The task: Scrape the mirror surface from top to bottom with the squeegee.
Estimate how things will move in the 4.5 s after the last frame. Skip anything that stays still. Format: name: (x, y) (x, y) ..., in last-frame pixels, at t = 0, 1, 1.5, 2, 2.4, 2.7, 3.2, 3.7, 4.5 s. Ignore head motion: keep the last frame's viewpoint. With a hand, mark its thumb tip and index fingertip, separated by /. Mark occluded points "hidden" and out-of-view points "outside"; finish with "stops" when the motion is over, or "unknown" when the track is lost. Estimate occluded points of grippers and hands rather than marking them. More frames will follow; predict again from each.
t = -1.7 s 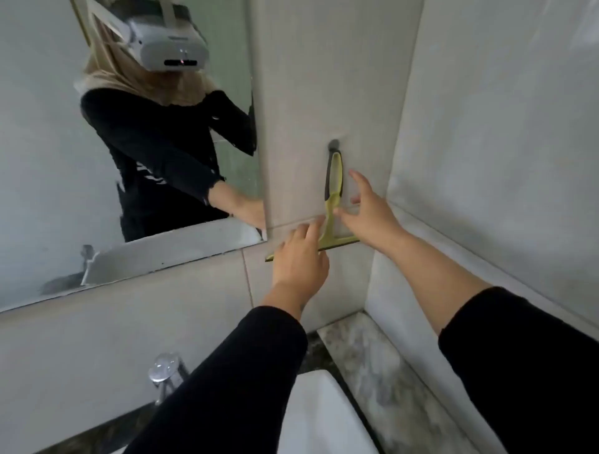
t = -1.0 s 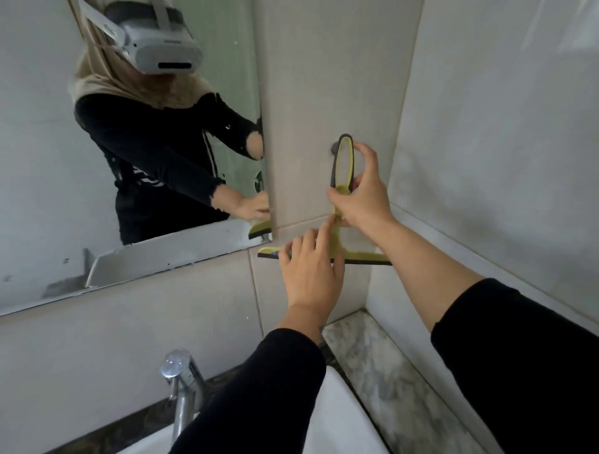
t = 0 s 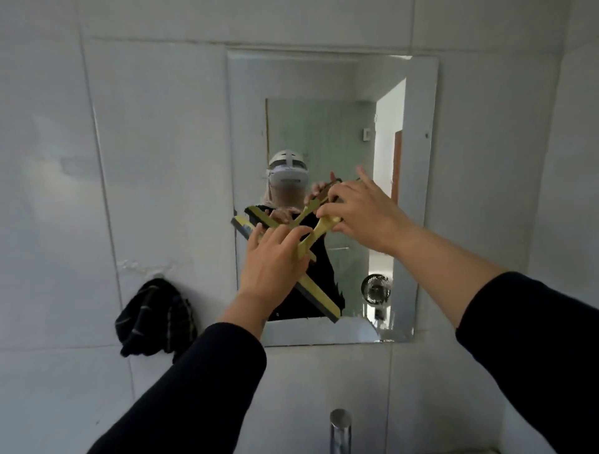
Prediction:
yellow-green squeegee: (304, 247) (249, 65) (285, 69) (360, 73) (400, 80) (409, 101) (337, 123) (299, 139) (402, 156)
left hand: (306, 254)/(305, 229) (295, 181)/(257, 146) (296, 184)/(258, 147) (297, 181)/(256, 146) (295, 186)/(256, 151) (296, 187)/(256, 151) (284, 202)/(242, 168) (279, 207)/(230, 170) (275, 209)/(258, 168)
right hand: (338, 232)/(328, 216) (283, 66)/(255, 46) (318, 74)/(292, 55) (387, 89)/(369, 64) (417, 104)/(410, 76) (413, 129)/(416, 102) (329, 146)/(343, 122) (316, 164)/(307, 134) (408, 185)/(410, 158)

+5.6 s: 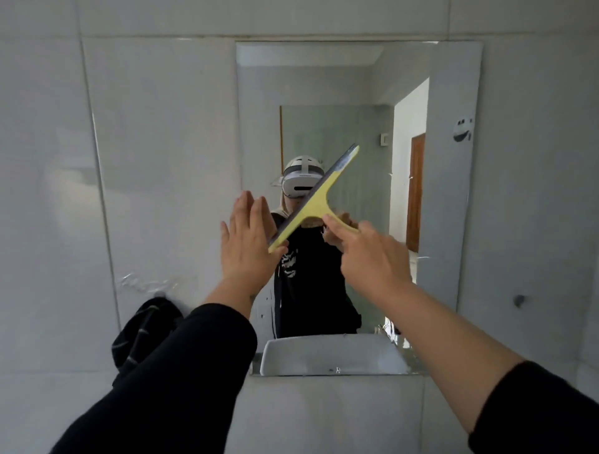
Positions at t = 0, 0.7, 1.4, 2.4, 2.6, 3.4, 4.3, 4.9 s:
yellow-green squeegee: (320, 206) (433, 214) (329, 256) (414, 272) (424, 291) (297, 327) (432, 343) (325, 363)
left hand: (286, 240)/(256, 195) (311, 249)/(284, 205) (269, 239)/(258, 216) (306, 267)/(293, 233) (308, 267)/(294, 233) (266, 296)/(262, 258) (309, 309)/(297, 272) (302, 310)/(296, 272)
right hand: (351, 241)/(323, 208) (443, 251)/(438, 216) (327, 299)/(331, 260) (434, 312)/(423, 275) (425, 333)/(425, 295) (327, 375)/(305, 328) (434, 387)/(433, 347) (329, 412)/(328, 365)

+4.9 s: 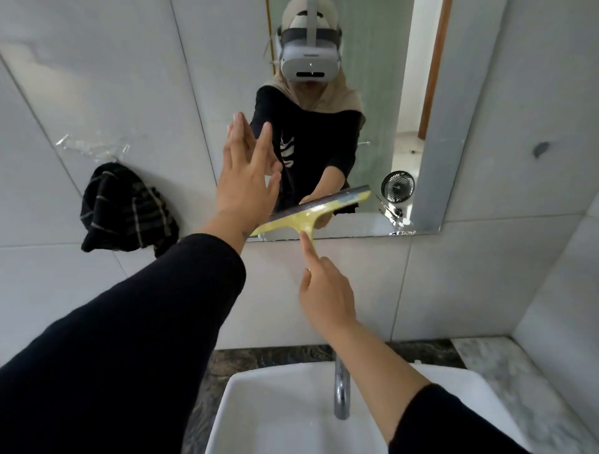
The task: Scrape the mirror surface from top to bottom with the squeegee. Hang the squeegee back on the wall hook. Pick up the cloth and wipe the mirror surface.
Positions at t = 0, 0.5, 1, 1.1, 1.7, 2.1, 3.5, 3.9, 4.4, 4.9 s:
yellow-green squeegee: (304, 223) (319, 228) (373, 230) (376, 229) (432, 268) (471, 255) (505, 242) (501, 235) (450, 252) (450, 252)
black plaid cloth: (126, 210) (126, 210) (126, 210) (126, 210) (126, 210) (126, 210) (126, 210) (126, 210) (126, 210) (153, 212)
left hand: (277, 169)/(265, 122) (290, 219)/(279, 175) (310, 231)/(293, 190) (312, 231)/(294, 190) (350, 251)/(338, 207) (478, 284)/(501, 257) (493, 261)/(515, 216) (477, 252)/(494, 218) (294, 235)/(306, 227) (124, 212)/(111, 179)
right hand: (308, 267)/(307, 224) (364, 267)/(329, 229) (420, 270)/(385, 231) (423, 268)/(389, 231) (453, 309)/(452, 263) (506, 303)/(516, 269) (522, 169)/(539, 150) (512, 191)/(523, 163) (344, 225)/(332, 215) (152, 202)/(153, 180)

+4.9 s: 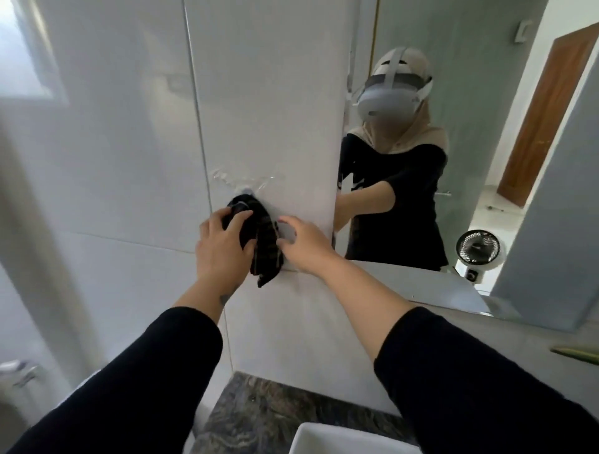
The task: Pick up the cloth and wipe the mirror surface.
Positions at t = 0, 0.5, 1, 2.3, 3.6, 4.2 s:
black plaid cloth: (256, 238) (252, 235) (327, 147) outside outside outside
left hand: (250, 241)/(246, 211) (242, 226)/(236, 202) (311, 114)/(327, 100) (411, 50)/outside (417, 51)/outside (509, 26)/outside
right hand: (276, 238)/(277, 217) (261, 216)/(258, 192) (337, 113)/(370, 82) outside outside outside

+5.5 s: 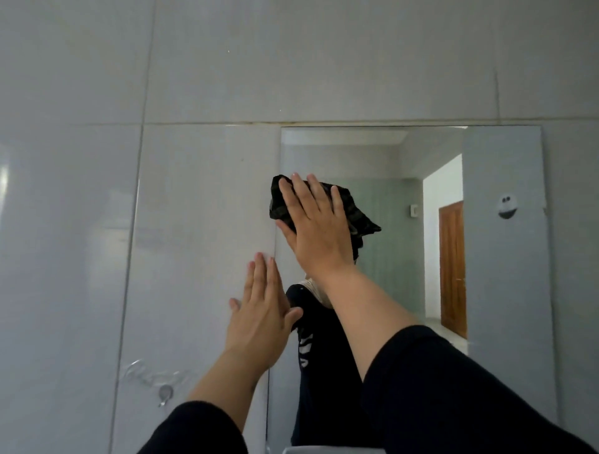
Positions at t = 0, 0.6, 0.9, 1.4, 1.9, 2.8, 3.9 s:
black plaid cloth: (320, 215) (484, 232) (534, 279) (378, 255) (335, 301) (497, 385) (375, 392)
left hand: (299, 304)/(265, 259) (286, 306)/(264, 259) (293, 306)/(264, 260) (298, 303)/(263, 257) (317, 367)/(260, 299) (337, 404)/(273, 321) outside/(264, 382)
right hand: (281, 219)/(289, 184) (453, 217)/(474, 185) (512, 256)/(541, 234) (337, 248)/(354, 213) (296, 309)/(297, 271) (467, 365)/(489, 335) (335, 396)/(335, 353)

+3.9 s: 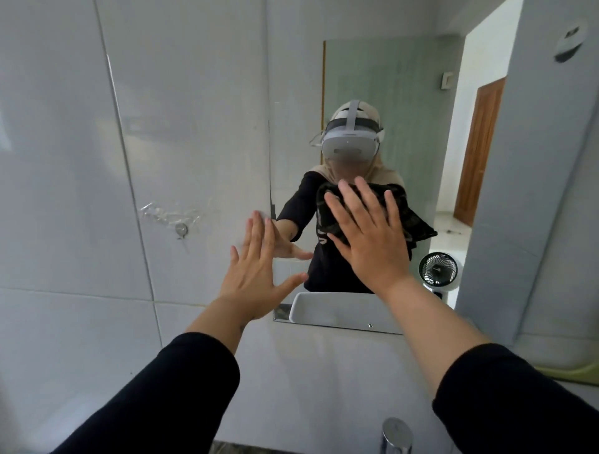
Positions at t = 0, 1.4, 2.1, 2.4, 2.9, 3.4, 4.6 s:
black plaid cloth: (370, 221) (325, 260) (388, 301) (467, 325) (389, 330) (280, 320) (194, 264)
left hand: (308, 272)/(265, 216) (293, 316)/(268, 229) (307, 344)/(265, 271) (311, 347)/(266, 271) (307, 347)/(267, 273) (226, 337)/(207, 299) (165, 254)/(167, 223)
right hand: (332, 226)/(333, 189) (287, 270)/(288, 236) (353, 307)/(354, 275) (444, 319)/(466, 291) (363, 328)/(349, 311) (262, 330)/(234, 314) (206, 254)/(194, 228)

